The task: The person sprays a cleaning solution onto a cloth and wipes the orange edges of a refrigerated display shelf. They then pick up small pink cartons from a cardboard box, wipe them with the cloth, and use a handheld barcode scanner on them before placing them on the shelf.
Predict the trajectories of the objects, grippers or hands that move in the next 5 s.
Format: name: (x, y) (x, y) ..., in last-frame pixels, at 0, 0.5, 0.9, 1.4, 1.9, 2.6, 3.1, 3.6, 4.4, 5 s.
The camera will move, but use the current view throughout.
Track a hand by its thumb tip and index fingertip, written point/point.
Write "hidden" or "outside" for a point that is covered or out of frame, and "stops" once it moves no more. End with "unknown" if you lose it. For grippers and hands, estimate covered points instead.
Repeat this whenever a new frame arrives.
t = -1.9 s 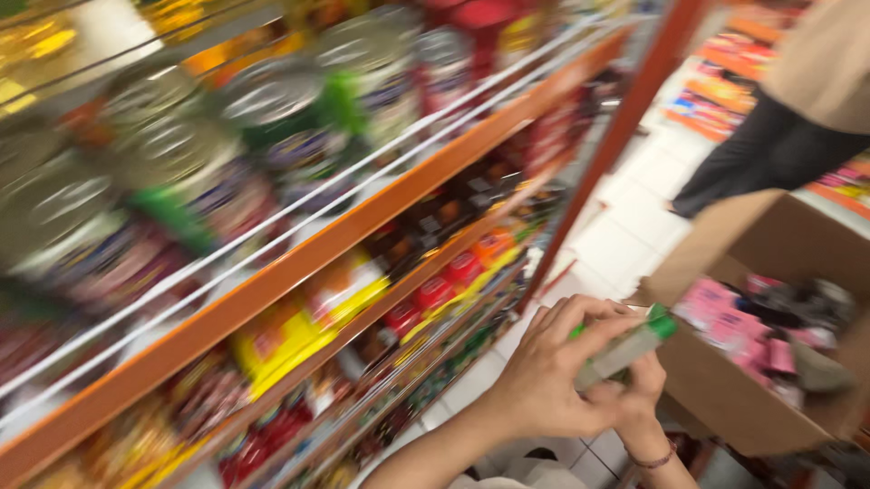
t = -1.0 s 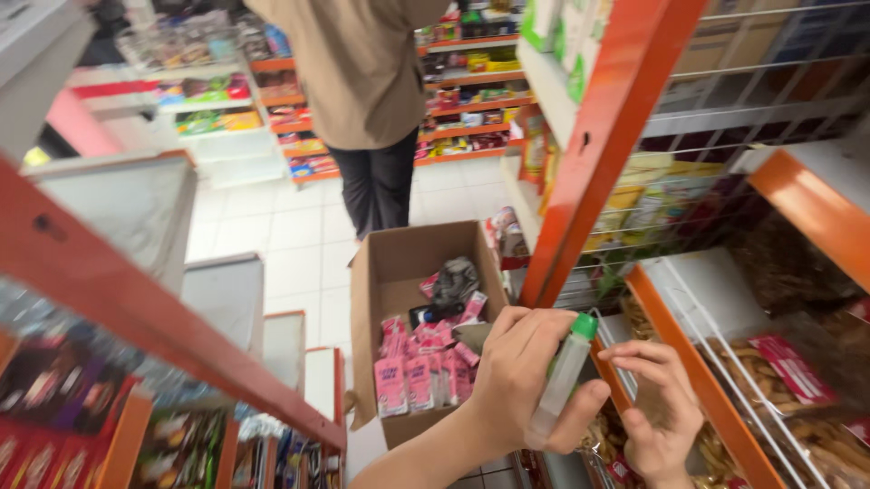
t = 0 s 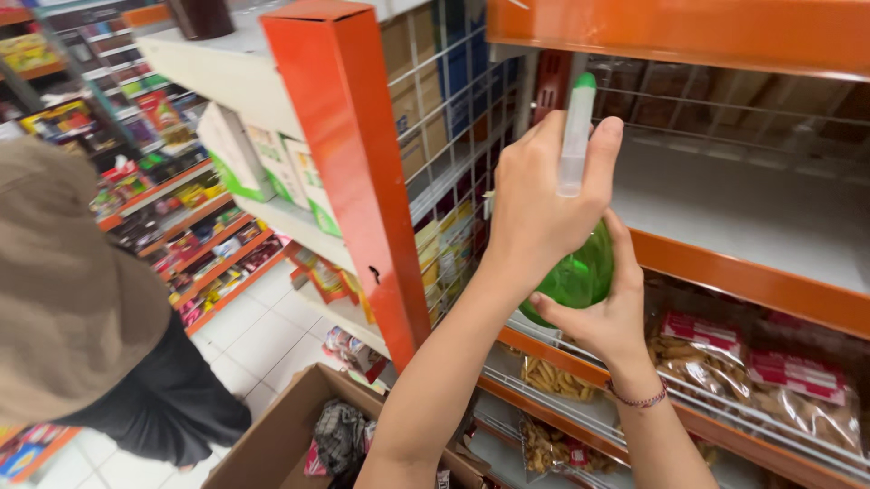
green spray bottle: (571, 251) (724, 292) outside outside outside outside outside (635, 426) outside outside
left hand: (617, 119)/(584, 155) (842, 174)/(782, 180) outside outside unknown
right hand: (535, 295)/(590, 204) (649, 329)/(734, 254) (821, 387)/outside outside outside outside outside (613, 478)/(639, 384) outside/(538, 478) outside

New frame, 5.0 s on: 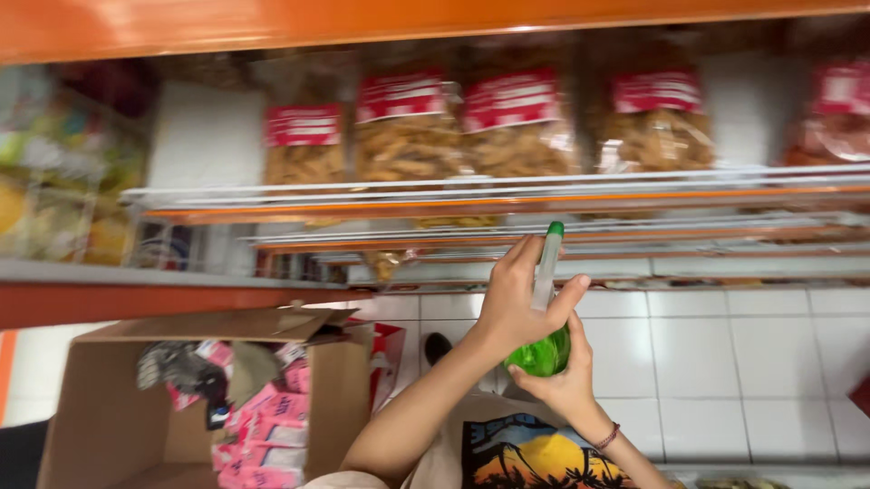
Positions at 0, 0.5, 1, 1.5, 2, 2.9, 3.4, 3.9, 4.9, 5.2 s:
green spray bottle: (541, 337) (741, 316) (830, 315) (624, 314) (321, 427) (186, 479) (164, 467) stops
olive green cloth: (252, 369) (252, 369) (252, 369) (252, 369) (252, 369) (327, 360) (227, 370) (292, 319) (646, 229) (647, 225)
left hand: (584, 280)/(559, 254) (821, 262)/(796, 238) outside (661, 304)/(624, 244) (320, 460)/(281, 449) (199, 479)/(181, 474) (223, 437)/(183, 429) (231, 381)/(190, 346) (681, 291)/(618, 193) (635, 234)/(613, 156)
right hand: (513, 366)/(556, 301) (684, 341)/(748, 285) (758, 336)/(837, 289) (596, 349)/(612, 283) (369, 429)/(315, 405) (301, 383)/(299, 371) (235, 341)/(225, 343) (326, 274)/(288, 271) (712, 194)/(679, 188) (736, 188)/(799, 127)

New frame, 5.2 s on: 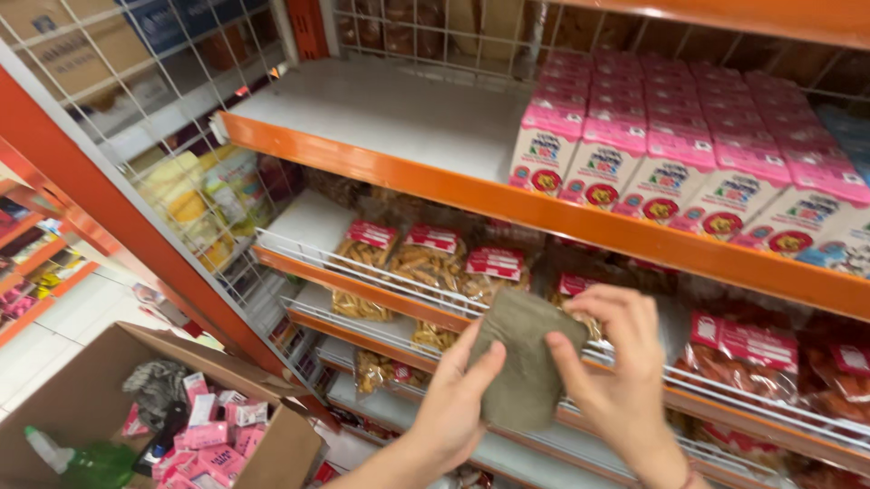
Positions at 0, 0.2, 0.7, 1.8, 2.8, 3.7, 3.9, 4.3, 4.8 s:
olive green cloth: (525, 360) (444, 182) outside outside outside outside (719, 21) outside outside
left hand: (501, 343)/(512, 309) (423, 206)/(398, 143) (528, 15)/outside outside outside outside (707, 65)/outside (374, 31)/outside outside
right hand: (557, 337)/(575, 308) (577, 260)/(601, 224) (501, 55)/outside (470, 46)/outside outside outside (804, 162)/(863, 72) (551, 74)/outside outside

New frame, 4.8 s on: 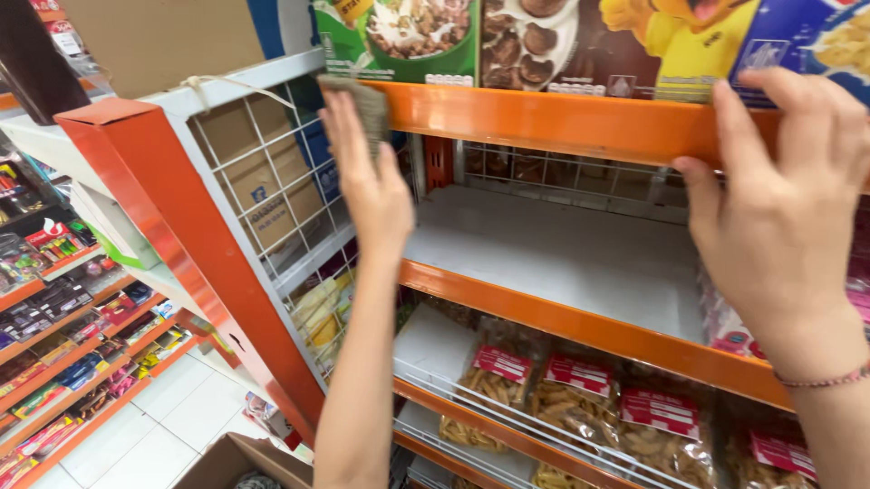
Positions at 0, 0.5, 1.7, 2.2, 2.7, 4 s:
olive green cloth: (357, 117) (584, 105) (474, 93) outside outside outside
left hand: (385, 141)/(347, 85) (574, 124)/(598, 87) (481, 126)/(479, 80) outside unknown
right hand: (694, 171)/(724, 109) (701, 172)/(712, 164) (694, 157)/(720, 133) outside unknown

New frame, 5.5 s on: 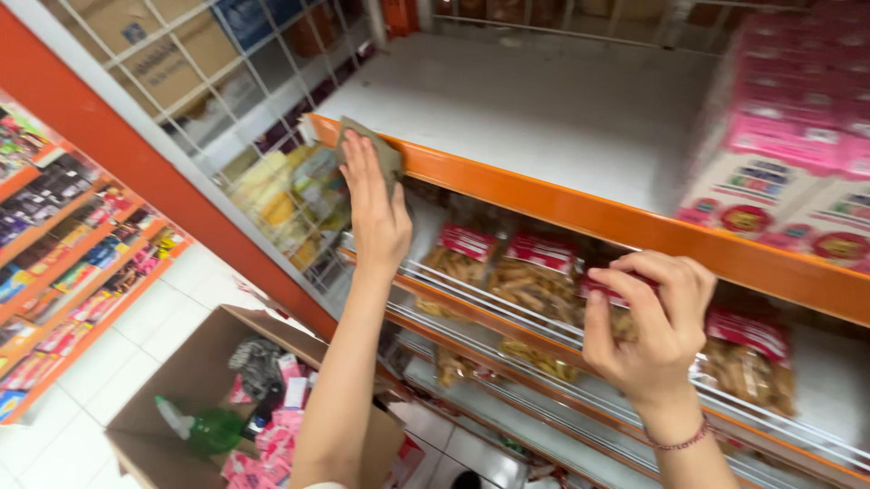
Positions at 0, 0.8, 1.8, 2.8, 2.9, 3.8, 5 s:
olive green cloth: (370, 155) (349, 139) (396, 152) (625, 231) (708, 257) outside outside
left hand: (396, 183)/(362, 135) (369, 166)/(343, 127) (403, 171)/(404, 135) (657, 262)/(674, 228) (746, 293)/(777, 262) outside outside
right hand: (598, 286)/(600, 273) (570, 227)/(569, 202) (597, 238)/(570, 225) (708, 272)/(749, 276) (806, 310)/(868, 319) outside outside

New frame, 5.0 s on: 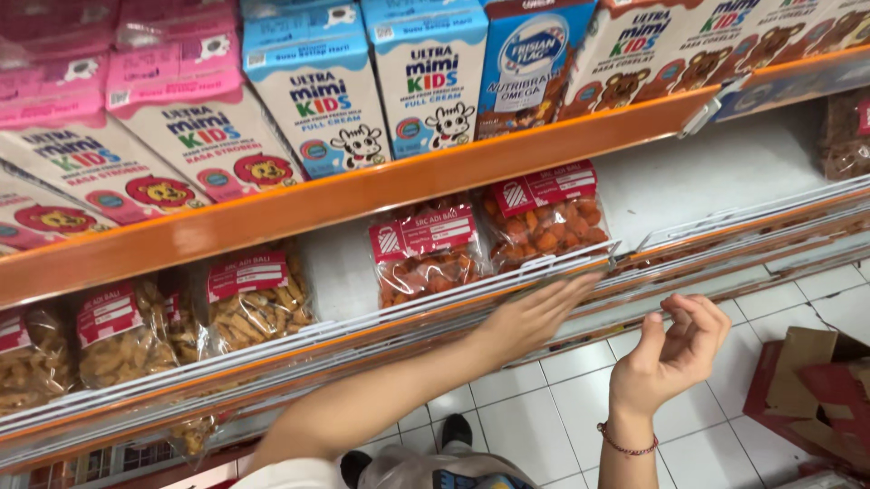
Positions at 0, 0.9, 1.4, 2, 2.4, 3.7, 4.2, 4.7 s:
olive green cloth: (551, 288) (115, 394) outside outside (31, 404) (433, 313) (582, 273) (352, 349)
left hand: (558, 311)/(591, 279) (159, 393)/(92, 393) outside outside (61, 405)/(29, 397) (421, 343)/(449, 316) (577, 303)/(621, 279) (364, 345)/(388, 329)
right hand: (654, 314)/(670, 301) (250, 409)/(240, 402) (45, 461)/(20, 464) (2, 446)/outside (7, 440)/outside (436, 371)/(440, 369) (580, 383)/(586, 380) (487, 332)/(496, 294)

